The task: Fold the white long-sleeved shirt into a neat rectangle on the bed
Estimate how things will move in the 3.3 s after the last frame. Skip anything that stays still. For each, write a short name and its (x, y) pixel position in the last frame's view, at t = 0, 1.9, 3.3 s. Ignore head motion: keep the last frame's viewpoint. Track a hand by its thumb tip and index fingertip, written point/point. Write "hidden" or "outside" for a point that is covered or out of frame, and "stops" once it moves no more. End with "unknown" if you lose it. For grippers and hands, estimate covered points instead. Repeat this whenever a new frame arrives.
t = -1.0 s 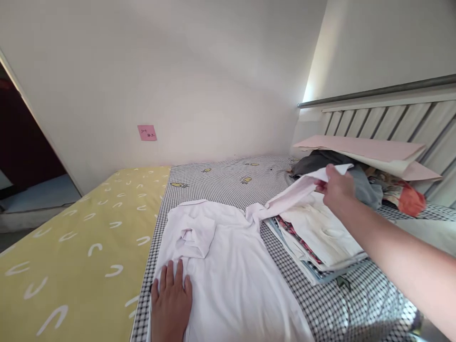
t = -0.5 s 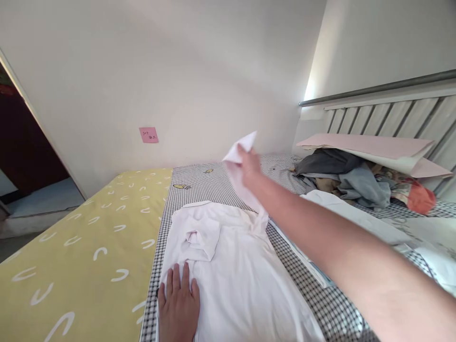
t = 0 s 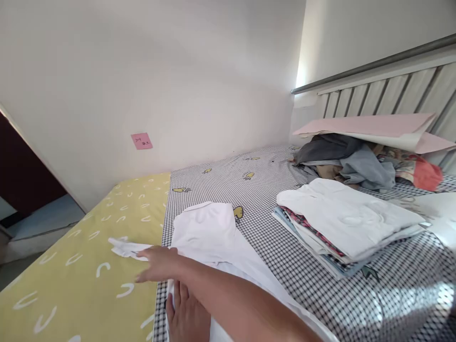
white long-sleeved shirt: (217, 258) outside outside
left hand: (196, 302)/(194, 283) outside outside
right hand: (129, 290)/(130, 254) outside outside

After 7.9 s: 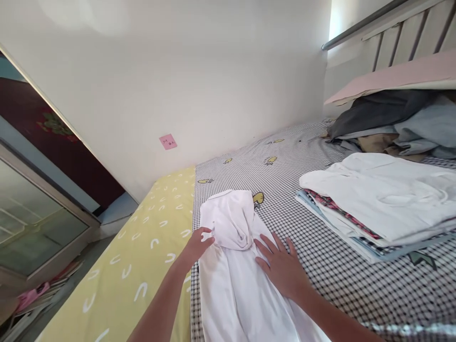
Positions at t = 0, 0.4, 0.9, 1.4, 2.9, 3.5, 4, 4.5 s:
white long-sleeved shirt: (239, 264) (241, 256) (241, 256) (241, 248) (269, 304) stops
left hand: (217, 236)/(211, 231) (234, 229)/(235, 216) (228, 249)/(233, 231) (229, 250)/(233, 231) (228, 249)/(230, 233) (232, 246)/(229, 230) outside outside
right hand: (258, 257)/(255, 241) (258, 256)/(254, 240) (269, 206)/(261, 203) (244, 190)/(249, 191) (237, 211)/(234, 204) (247, 258)/(238, 244) outside/(290, 339) outside

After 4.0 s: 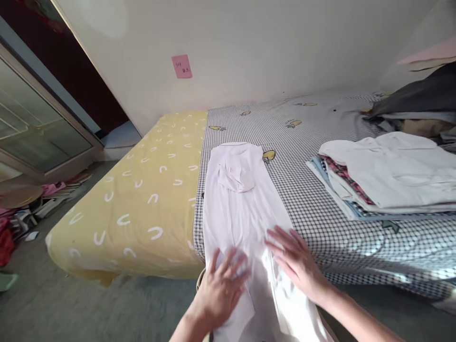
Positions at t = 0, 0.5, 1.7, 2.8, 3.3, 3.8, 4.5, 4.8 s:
white long-sleeved shirt: (246, 223) (246, 223) (246, 223) (237, 202) stops
left hand: (235, 285)/(251, 273) outside (198, 260)/(220, 254) (208, 210)/(204, 211) (210, 196)/(207, 198) (196, 192)/(206, 196) (201, 216)/(198, 205) (210, 197)/(213, 200)
right hand: (278, 256)/(261, 245) outside (315, 298)/(283, 294) (281, 204)/(274, 204) (274, 199)/(275, 188) (256, 214)/(253, 219) (243, 207)/(239, 195) (244, 206)/(239, 195)

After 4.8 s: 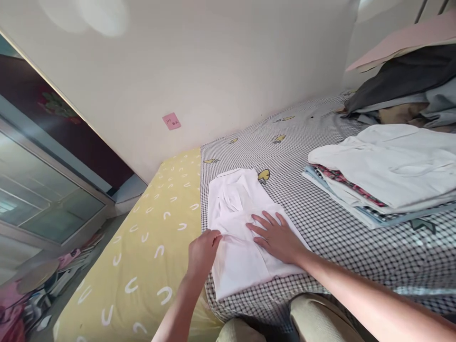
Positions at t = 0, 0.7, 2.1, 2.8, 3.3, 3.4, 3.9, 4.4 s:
left hand: (216, 236)/(221, 238) (243, 240)/(242, 224) stops

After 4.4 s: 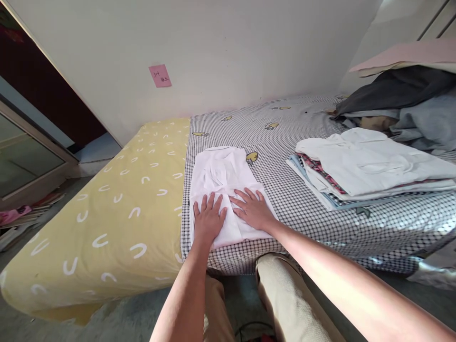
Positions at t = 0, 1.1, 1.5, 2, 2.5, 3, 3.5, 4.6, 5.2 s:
right hand: (234, 209)/(229, 197) (242, 201)/(236, 188) (274, 236)/(261, 223) (265, 220)/(258, 214) (272, 216)/(266, 203) (267, 229)/(264, 210) (276, 227)/(265, 212) (280, 218)/(266, 207) (281, 221)/(263, 205)

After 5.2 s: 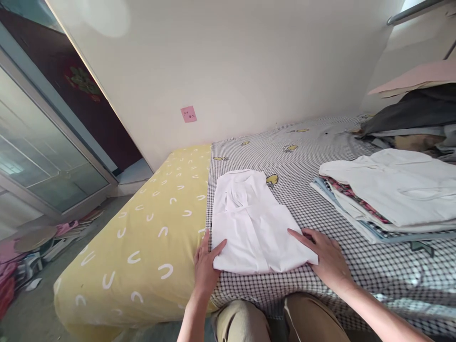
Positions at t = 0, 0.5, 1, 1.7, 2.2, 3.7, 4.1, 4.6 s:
white long-sleeved shirt: (254, 225) (260, 234) (263, 265) (251, 236) (251, 230) stops
left hand: (211, 262)/(223, 242) (213, 258)/(218, 231) (212, 283)/(214, 301) (215, 205)/(217, 212) (222, 227)/(228, 209) (243, 238)/(240, 224) (244, 238)/(240, 225) unknown
right hand: (312, 251)/(289, 231) (319, 254)/(306, 250) (339, 264)/(329, 266) (269, 200)/(267, 200) (267, 219)/(257, 206) (275, 233)/(271, 220) stops

